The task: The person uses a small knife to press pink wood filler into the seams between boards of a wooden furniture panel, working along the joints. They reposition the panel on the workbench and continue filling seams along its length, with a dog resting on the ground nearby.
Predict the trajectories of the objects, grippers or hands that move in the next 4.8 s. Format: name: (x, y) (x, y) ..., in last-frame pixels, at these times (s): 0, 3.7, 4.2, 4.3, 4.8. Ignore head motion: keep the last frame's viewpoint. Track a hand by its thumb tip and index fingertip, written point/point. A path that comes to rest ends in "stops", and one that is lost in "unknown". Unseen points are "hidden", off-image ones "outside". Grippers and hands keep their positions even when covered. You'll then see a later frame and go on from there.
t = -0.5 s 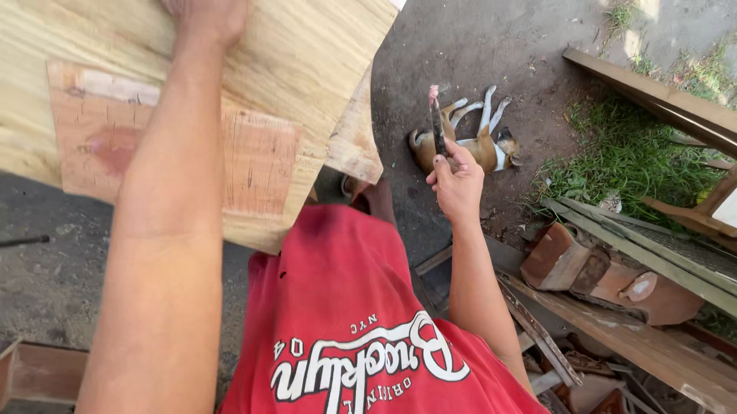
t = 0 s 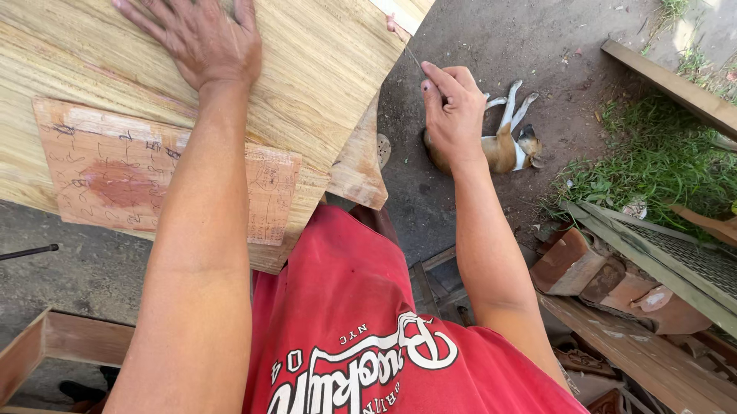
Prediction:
small metal knife: (419, 66) (420, 52) (436, 68) (430, 64) (425, 64)
right hand: (428, 82)/(425, 63) (439, 90)/(429, 62) (448, 95)/(444, 69) (444, 93)/(438, 68) (444, 98)/(436, 74)

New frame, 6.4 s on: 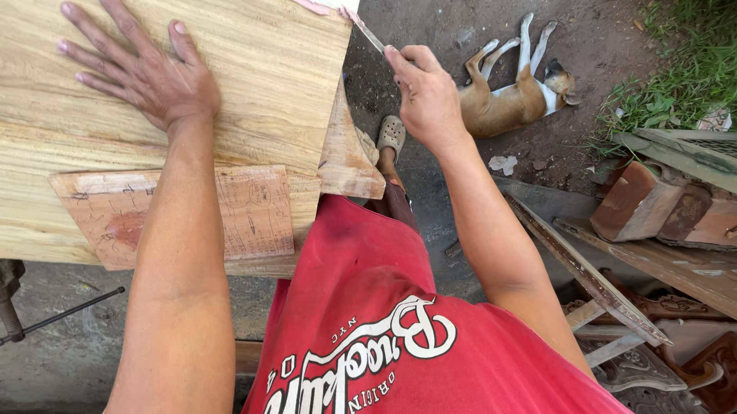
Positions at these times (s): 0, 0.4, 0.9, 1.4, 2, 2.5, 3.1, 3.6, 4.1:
small metal knife: (378, 45) (365, 53) (371, 50) (382, 49) (376, 38) (373, 40) (386, 27) (392, 36) (332, 51)
left hand: (174, 27)/outside (176, 25)/outside (174, 33)/outside (176, 28)/outside (174, 26)/(107, 6) stops
right hand: (397, 80)/(384, 51) (384, 88)/(371, 56) (388, 88)/(386, 47) (400, 86)/(394, 56) (403, 71)/(389, 43) (398, 73)/(381, 46) (422, 45)/(397, 26) (405, 69)/(395, 40) (340, 92)/(340, 61)

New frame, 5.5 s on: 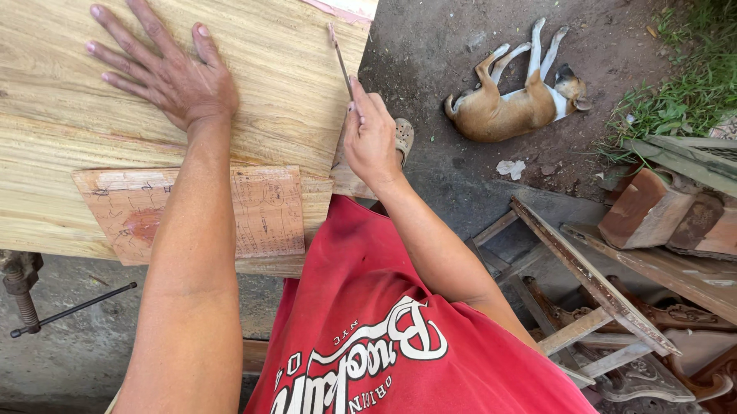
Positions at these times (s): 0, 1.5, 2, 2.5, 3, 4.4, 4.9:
small metal knife: (346, 75) (383, 56) (383, 62) (370, 46) (346, 47) (360, 40) (363, 41)
left hand: (197, 37)/(131, 1) (201, 25)/(138, 11) (205, 28)/(135, 5) (212, 24)/outside (211, 26)/(144, 0) (215, 19)/(151, 6) (217, 26)/(158, 14)
right hand: (356, 106)/(357, 73) (390, 98)/(397, 62) (405, 92)/(395, 60) (388, 83)/(381, 45) (363, 82)/(362, 48) (374, 81)/(378, 39) (370, 86)/(378, 42)

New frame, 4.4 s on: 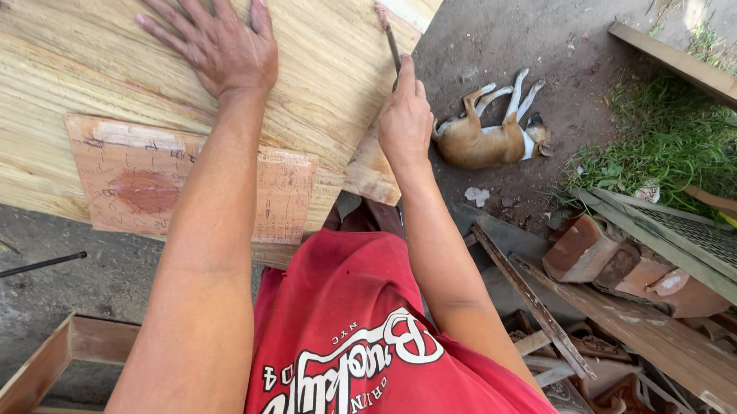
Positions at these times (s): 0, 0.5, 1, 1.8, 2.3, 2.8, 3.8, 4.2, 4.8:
small metal knife: (394, 51) (398, 53) (413, 63) (413, 77) (393, 89) (405, 93) (400, 83) (418, 62) (395, 71)
right hand: (398, 92)/(411, 54) (394, 96)/(411, 57) (409, 106)/(428, 69) (408, 118)/(421, 81) (395, 129)/(408, 92) (410, 121)/(404, 93) (404, 113)/(394, 79) (417, 95)/(416, 70) (406, 94)/(399, 77)

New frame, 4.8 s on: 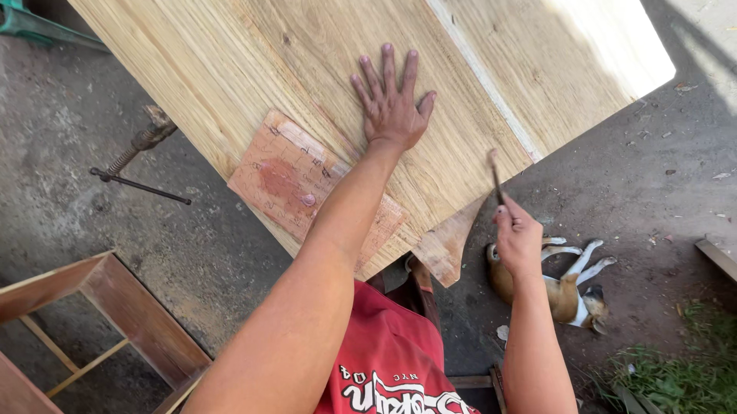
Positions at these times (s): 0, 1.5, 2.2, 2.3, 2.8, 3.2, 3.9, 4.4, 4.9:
small metal knife: (499, 189) (449, 245) (438, 230) (444, 227) (444, 231) (455, 236) (454, 206) (447, 219) (444, 217)
left hand: (433, 92)/(410, 50) (373, 263)/(348, 231) (346, 277)/(298, 252) (346, 280)/(303, 256) (346, 277)/(327, 265) (347, 276)/(329, 264) (350, 274)/(331, 261) (348, 279)/(333, 266) (352, 285)/(335, 270)
right hand: (501, 209)/(500, 194) (462, 268)/(460, 253) (464, 257)/(446, 240) (473, 250)/(453, 235) (485, 246)/(455, 237) (482, 257)/(468, 243) (487, 225)/(464, 211) (474, 234)/(459, 224) (470, 231)/(457, 220)

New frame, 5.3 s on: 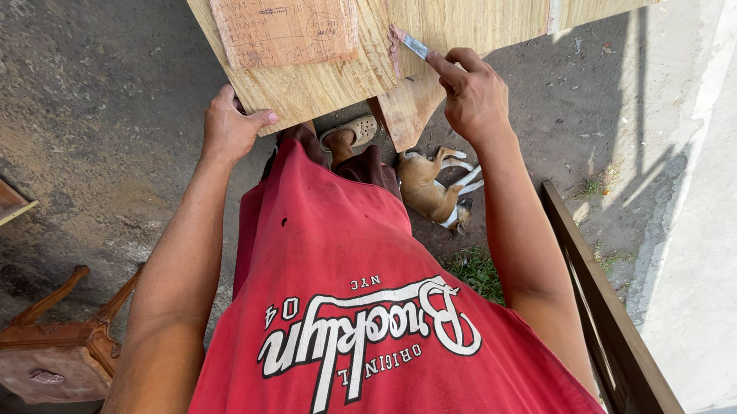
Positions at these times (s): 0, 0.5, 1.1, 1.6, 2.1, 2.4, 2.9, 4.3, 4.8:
small metal knife: (419, 48) (419, 87) (425, 91) (407, 94) (409, 41) (415, 44) (411, 58) (421, 36) (440, 27)
left hand: (276, 115)/(254, 92) (276, 116)/(254, 91) (269, 117)/(246, 93) (261, 114)/(239, 91) (268, 117)/(245, 92) (273, 123)/(250, 100) (275, 121)/(249, 97) (286, 128)/(259, 104) (294, 134)/(264, 109)
right hand: (446, 82)/(430, 61) (448, 113)/(428, 94) (442, 122)/(430, 100) (435, 121)/(418, 101) (431, 72)/(422, 49) (443, 78)/(425, 54) (442, 85)/(424, 67) (456, 63)/(433, 41) (465, 63)/(457, 38)

